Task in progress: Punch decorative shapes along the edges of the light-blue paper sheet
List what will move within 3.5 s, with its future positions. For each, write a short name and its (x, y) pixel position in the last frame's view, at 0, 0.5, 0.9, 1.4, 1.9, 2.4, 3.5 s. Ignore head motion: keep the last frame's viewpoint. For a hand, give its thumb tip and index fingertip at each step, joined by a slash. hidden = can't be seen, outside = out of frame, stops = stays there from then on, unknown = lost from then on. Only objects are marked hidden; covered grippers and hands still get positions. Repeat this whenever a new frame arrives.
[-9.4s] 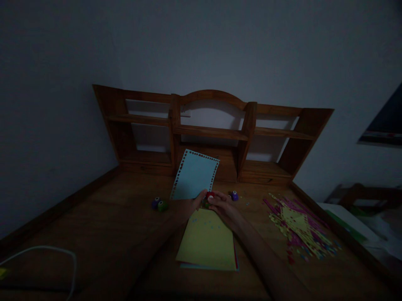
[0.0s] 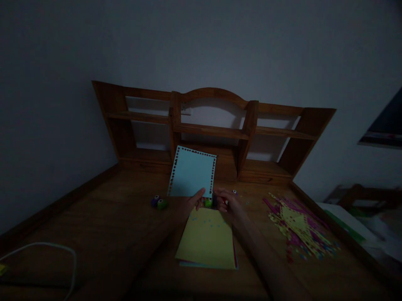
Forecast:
light-blue paper sheet: (193, 172) (195, 174) (200, 190) (202, 187) (201, 187) (200, 188) (207, 176)
left hand: (203, 189)/(198, 207) (206, 187)/(205, 204) (208, 194)/(203, 226) (207, 189)/(204, 197) (208, 195)/(205, 202) (206, 191)/(205, 197) (197, 184)/(196, 192)
right hand: (218, 193)/(216, 192) (212, 194)/(212, 195) (215, 191)/(216, 192) (212, 194)/(212, 195) (209, 198)/(209, 198) (213, 196)/(212, 196) (220, 188)/(218, 190)

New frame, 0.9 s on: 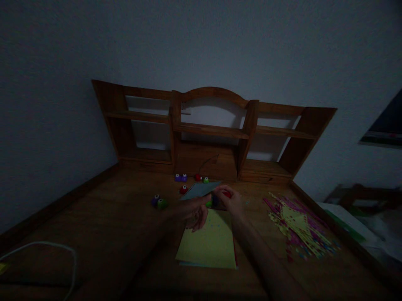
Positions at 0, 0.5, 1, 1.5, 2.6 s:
light-blue paper sheet: (200, 190) (202, 187) (201, 187) (200, 187) (207, 175)
red craft punch: (227, 194) (222, 196) (219, 199) (223, 197) hidden
left hand: (208, 194)/(203, 226) (207, 188)/(204, 196) (208, 195)/(205, 201) (206, 191)/(205, 197) (197, 183)/(196, 191)
right hand: (215, 190)/(216, 191) (212, 194)/(212, 194) (209, 197)/(209, 197) (213, 196)/(212, 195) (220, 187)/(219, 189)

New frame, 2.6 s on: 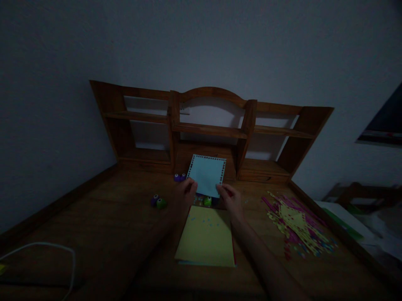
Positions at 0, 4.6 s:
light-blue paper sheet: (206, 175) (195, 175)
left hand: (196, 183)/(195, 191) (205, 191)/(207, 198)
right hand: (218, 187)/(217, 189) (209, 194)/(210, 189)

